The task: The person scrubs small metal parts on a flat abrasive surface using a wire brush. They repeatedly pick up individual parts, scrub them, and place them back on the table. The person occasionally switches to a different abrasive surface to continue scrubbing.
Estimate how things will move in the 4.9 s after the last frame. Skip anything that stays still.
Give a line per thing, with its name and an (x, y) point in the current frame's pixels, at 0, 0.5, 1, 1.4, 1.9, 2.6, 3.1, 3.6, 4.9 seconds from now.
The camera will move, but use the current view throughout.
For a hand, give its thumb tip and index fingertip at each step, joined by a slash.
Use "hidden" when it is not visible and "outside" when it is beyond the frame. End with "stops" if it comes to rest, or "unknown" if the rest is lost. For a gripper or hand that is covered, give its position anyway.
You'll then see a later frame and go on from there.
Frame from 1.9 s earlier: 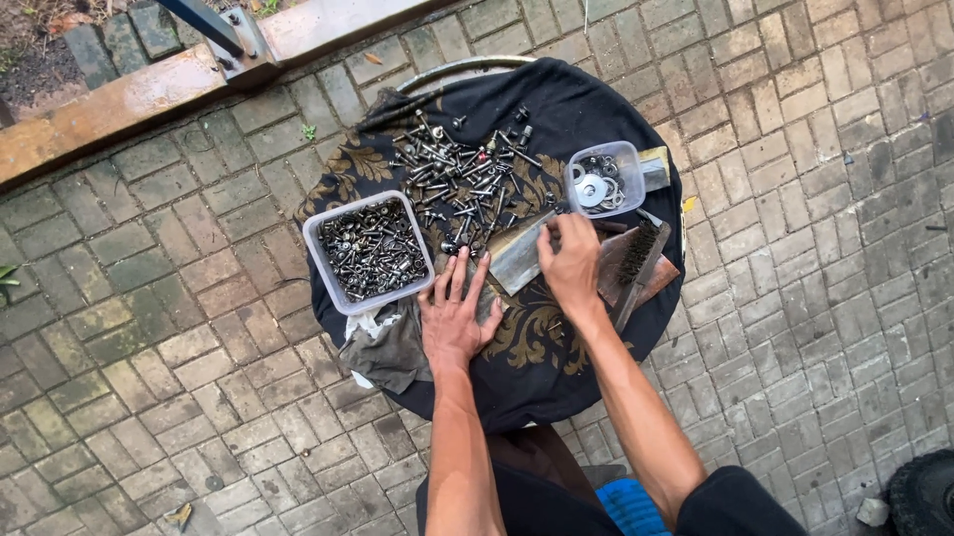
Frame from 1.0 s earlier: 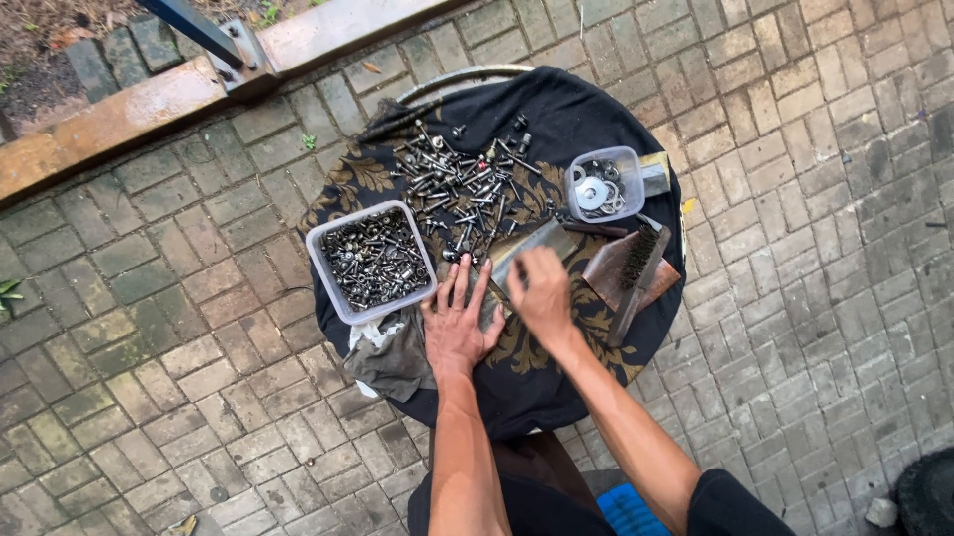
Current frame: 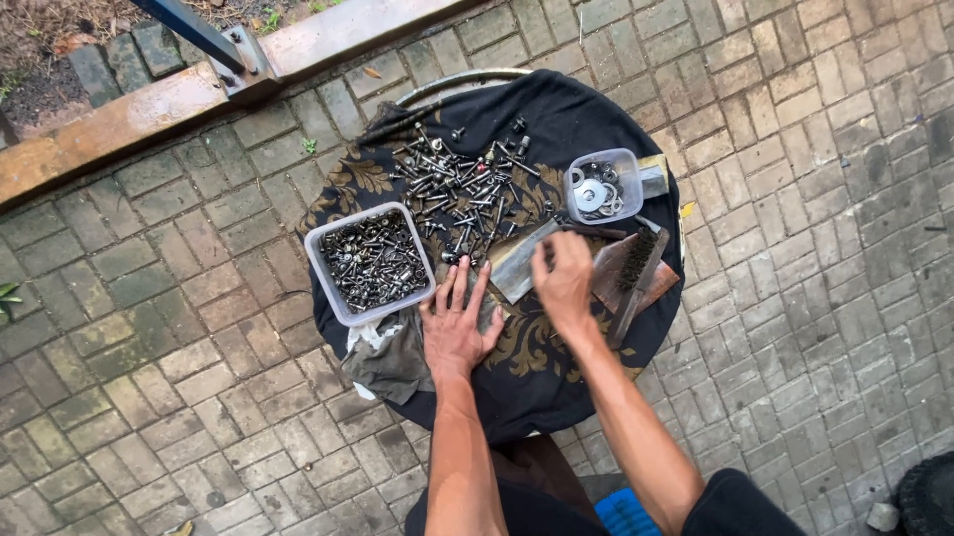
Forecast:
small metal bolt: (547, 250) (504, 281) (545, 249) (552, 240) (519, 273) (519, 281) (535, 288) (535, 280) (548, 218)
right hand: (541, 249)/(540, 252) (502, 282)/(504, 285) (541, 244)/(538, 251) (545, 241)/(548, 245) (515, 264)/(511, 270) (523, 284)/(514, 275) (540, 291)/(531, 277) (538, 272)/(525, 272) (541, 215)/(556, 197)

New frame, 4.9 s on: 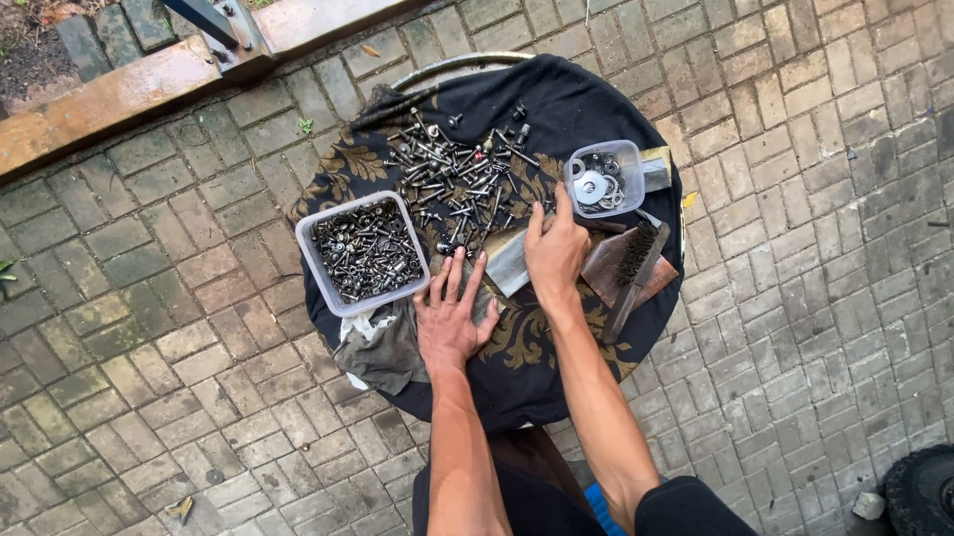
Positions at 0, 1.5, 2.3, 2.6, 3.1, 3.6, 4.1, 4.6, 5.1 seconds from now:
small metal bolt: (547, 210) (548, 239) (507, 270) (516, 263) (508, 257) (522, 257) (541, 242) (510, 263) (552, 231)
right hand: (540, 207)/(556, 189) (541, 233)/(542, 232) (510, 256)/(507, 259) (514, 251)/(511, 253) (500, 252)/(502, 255) (528, 255)/(522, 252) (536, 240)/(537, 238) (507, 261)/(504, 265) (544, 232)/(547, 228)

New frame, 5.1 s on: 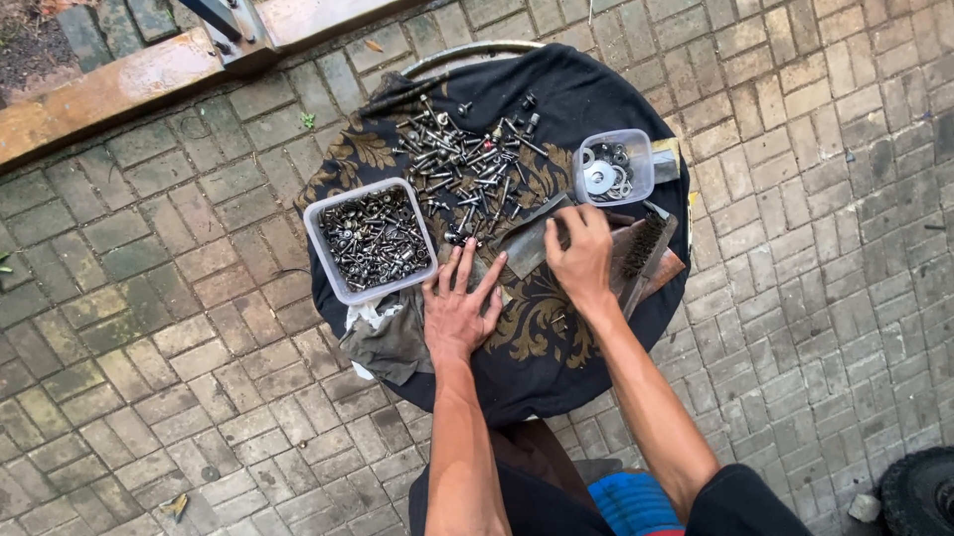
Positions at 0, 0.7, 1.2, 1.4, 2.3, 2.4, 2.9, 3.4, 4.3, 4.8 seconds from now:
small metal bolt: (559, 223) (556, 243) (564, 215) (547, 236) (534, 231) (532, 234) (525, 261) (525, 256) (507, 222) (523, 263)
folded gray sandpaper sheet: (522, 246) (522, 246) (522, 262) (520, 279) (514, 272) stops
left hand: (497, 286)/(509, 255) (499, 293)/(496, 257) (505, 317)/(503, 287) (507, 330)/(508, 308) (519, 309)/(514, 267) (520, 305)/(513, 265) (518, 302)/(510, 262) (515, 299)/(511, 258) (517, 300)/(504, 256) (518, 303)/(503, 256)
right hand: (552, 224)/(555, 221) (551, 242)/(554, 238) (565, 219)/(569, 215) (548, 239)/(550, 233) (541, 239)/(527, 238) (538, 239)/(530, 238) (524, 264)/(526, 258) (520, 255)/(521, 251) (510, 234)/(501, 230) (521, 266)/(521, 261)

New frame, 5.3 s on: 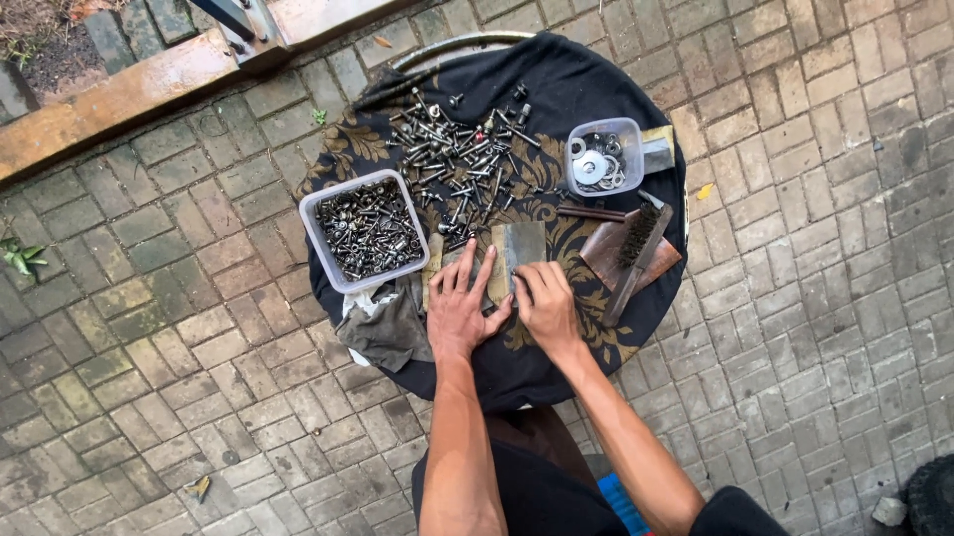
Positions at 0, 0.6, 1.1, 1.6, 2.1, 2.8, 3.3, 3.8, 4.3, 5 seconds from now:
small metal bolt: (516, 277) (508, 240) (511, 253) (514, 274) (511, 281) (511, 283) (512, 262) (508, 245) (511, 281) (522, 245)
right hand: (514, 277)/(515, 272) (506, 240)/(506, 235) (512, 256)/(509, 253) (514, 276)/(513, 273) (509, 284)/(508, 280) (509, 285)/(507, 282) (514, 264)/(508, 263) (507, 245)/(504, 242) (509, 283)/(507, 280) (525, 246)/(519, 244)

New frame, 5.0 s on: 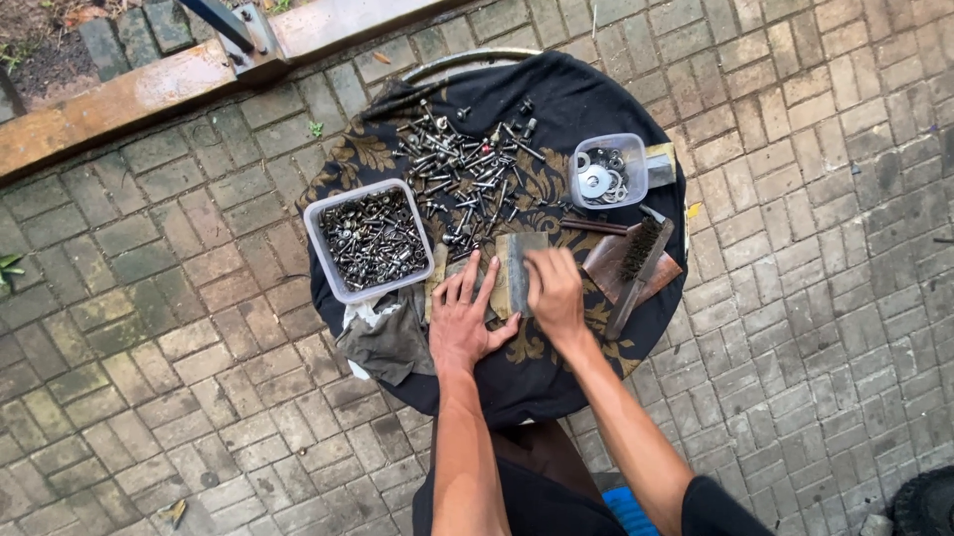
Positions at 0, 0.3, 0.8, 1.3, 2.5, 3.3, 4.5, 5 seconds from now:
small metal bolt: (526, 259) (526, 257) (526, 242) (532, 260) (536, 226) (514, 264) (514, 287) (520, 251)
right hand: (529, 261)/(523, 258) (528, 257)/(521, 256) (527, 242)/(525, 241) (534, 261)/(526, 262) (536, 226)/(536, 223) (516, 268)/(516, 261) (513, 289)/(510, 290) (520, 251)/(520, 249)

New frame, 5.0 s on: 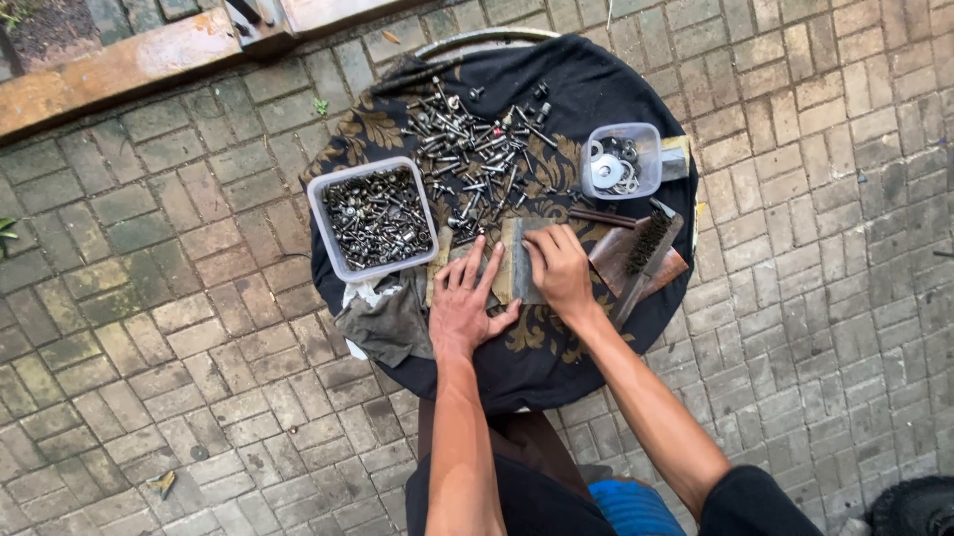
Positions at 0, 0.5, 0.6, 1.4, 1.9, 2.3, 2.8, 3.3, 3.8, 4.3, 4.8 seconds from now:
small metal bolt: (526, 240) (522, 270) (518, 293) (520, 292) (539, 258) (528, 232) (536, 286) (534, 285) (525, 297) (531, 295) (545, 277)
folded gray sandpaper sheet: (514, 259) (514, 259) (514, 259) (514, 259) (514, 259) (519, 261) (542, 281) (543, 270) stops
left hand: (518, 300)/(502, 245) (520, 303)/(504, 247) (518, 304)/(504, 249) (517, 306)/(504, 244) (518, 306)/(506, 245) (520, 307)/(509, 248) (516, 300)/(527, 265) stops
right hand: (526, 240)/(526, 238) (517, 269)/(519, 271) (515, 291)/(518, 292) (518, 290)/(518, 289) (544, 259)/(534, 249) (530, 233)/(530, 228) (539, 289)/(535, 284) (535, 287)/(534, 279) (522, 299)/(522, 292) (530, 299)/(528, 294) (544, 281)/(544, 275)

